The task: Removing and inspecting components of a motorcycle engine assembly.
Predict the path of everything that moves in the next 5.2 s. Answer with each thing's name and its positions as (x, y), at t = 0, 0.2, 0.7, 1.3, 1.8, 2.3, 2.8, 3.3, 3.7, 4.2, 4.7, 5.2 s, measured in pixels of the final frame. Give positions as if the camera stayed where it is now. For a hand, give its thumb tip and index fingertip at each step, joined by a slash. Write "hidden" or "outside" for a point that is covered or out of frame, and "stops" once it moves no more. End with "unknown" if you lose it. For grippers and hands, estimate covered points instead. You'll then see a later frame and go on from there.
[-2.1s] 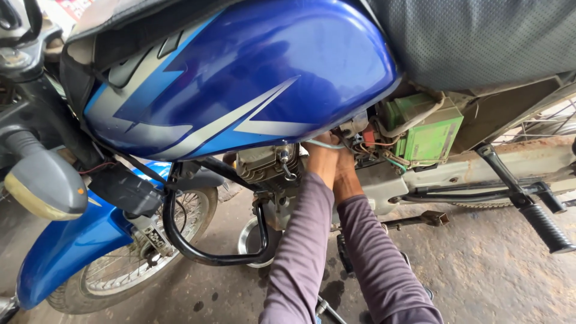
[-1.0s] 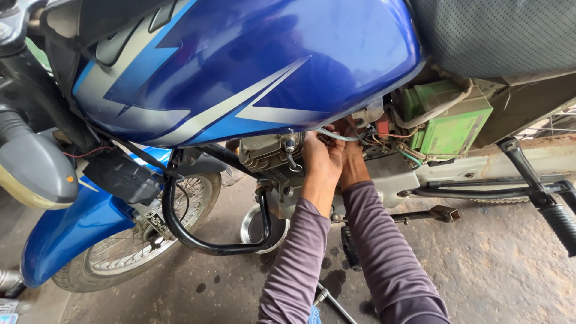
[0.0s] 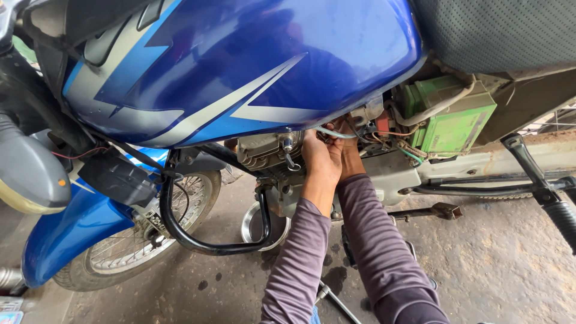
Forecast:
small silver wrench: hidden hidden hidden hidden (325, 213) (423, 253) hidden hidden hidden hidden hidden hidden
left hand: (313, 122)/(322, 122) (313, 124)/(323, 122) (316, 123)/(325, 123) (322, 122)/(328, 124) (320, 207)/(327, 210) (343, 220)/(375, 217) unknown
right hand: (332, 123)/(331, 106) (341, 110)/(332, 107) (345, 103)/(329, 112) (350, 103)/(334, 115) (355, 142)/(341, 129) (418, 240)/(397, 231) unknown

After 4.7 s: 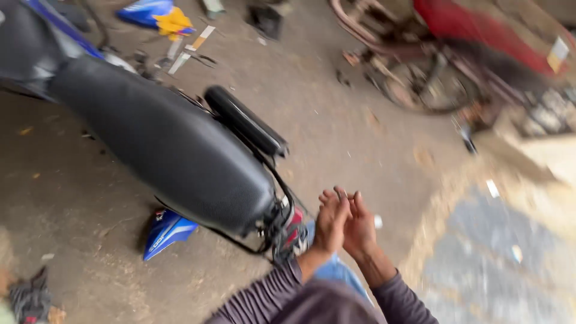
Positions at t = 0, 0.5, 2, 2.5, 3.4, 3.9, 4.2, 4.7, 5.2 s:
small silver wrench: hidden hidden outside (114, 28) (114, 68) (111, 75) (109, 73) (104, 67) (107, 72)
left hand: (345, 200)/(354, 201) (289, 69)/(300, 69) outside (103, 23)/(105, 30) (142, 46)/(142, 53) (144, 50)/(144, 56) (128, 52)/(126, 64) (120, 57)/(116, 67) (125, 61)/(118, 68)
right hand: (359, 193)/(334, 189) (311, 64)/(299, 71) outside (100, 32)/(106, 37) (95, 67)/(99, 70) (104, 77)/(106, 83) (106, 74)/(107, 79) (107, 69)/(104, 77) (109, 76)/(109, 81)

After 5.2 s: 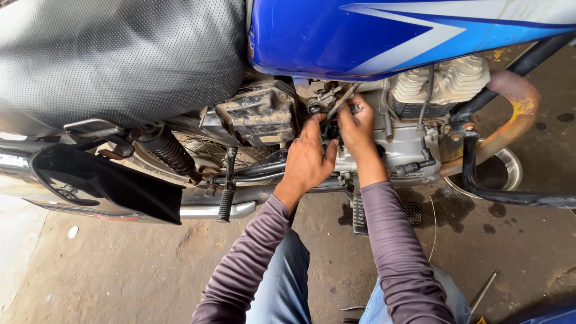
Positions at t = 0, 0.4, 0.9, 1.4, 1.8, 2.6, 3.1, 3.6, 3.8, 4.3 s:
left hand: (334, 142)/(320, 115) (333, 146)/(320, 112) (334, 144)/(323, 112) (333, 147)/(322, 109) (334, 141)/(319, 108) (330, 149)/(318, 110) (334, 133)/(320, 112) (333, 128)/(320, 110) (332, 120)/(317, 108) (326, 107)/(320, 109)
right hand: (338, 99)/(336, 96) (338, 96)/(335, 98) (341, 92)/(340, 97) (338, 98)/(338, 102) (341, 90)/(338, 103) (341, 96)/(343, 101) (350, 98)/(351, 93) (347, 95)/(346, 87) (349, 92)/(347, 91) (347, 91)/(343, 85)

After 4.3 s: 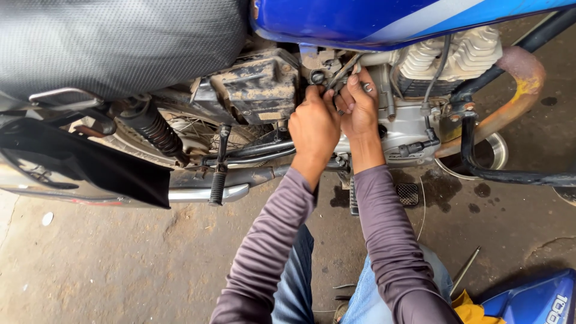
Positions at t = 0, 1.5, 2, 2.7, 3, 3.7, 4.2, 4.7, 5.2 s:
small silver wrench: (367, 88) (364, 97) (376, 112) (395, 175) (404, 179) (420, 194) (434, 207) (447, 177) (458, 154)
brown carburetor spacer gasket: hidden (358, 67) (366, 74) (398, 127) (387, 136) (362, 158) (357, 163) (366, 147) (429, 120)
left hand: (329, 90)/(322, 93) (332, 86)/(324, 88) (338, 89)/(331, 89) (344, 123)/(326, 100) (362, 164)/(339, 101) (366, 179)/(372, 132) (363, 186)/(371, 141) (365, 161)/(361, 126) (363, 165)/(352, 129)
right hand: (353, 73)/(347, 66) (355, 72)/(358, 74) (364, 86)/(367, 91) (427, 133)/(426, 147) (413, 147)/(411, 160) (402, 179)/(399, 172) (412, 184)/(407, 180) (364, 162)/(374, 154) (438, 135)/(447, 130)

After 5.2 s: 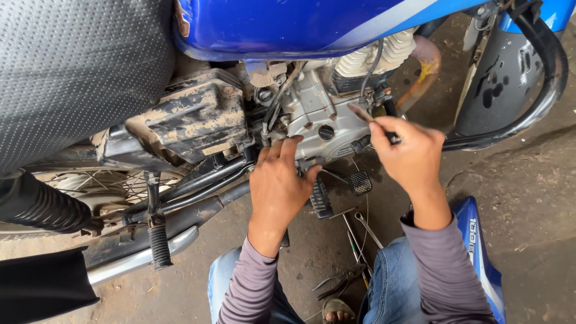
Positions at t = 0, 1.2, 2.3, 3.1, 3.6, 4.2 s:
small silver wrench: (393, 138) hidden (341, 243) hidden hidden hidden
brown carburetor spacer gasket: (361, 113) (316, 105) hidden (323, 107) hidden hidden
left hand: (318, 169)/(299, 137) (310, 163)/(300, 149) (352, 184)/(332, 168) (322, 173)/(306, 169) (281, 168)/(262, 152) (279, 128)/(222, 101)
right hand: (373, 125)/(379, 119) (331, 120)/(326, 119) (362, 222)/(341, 225) (355, 162)/(344, 153) (267, 92)/(257, 75) (256, 88)/(243, 74)

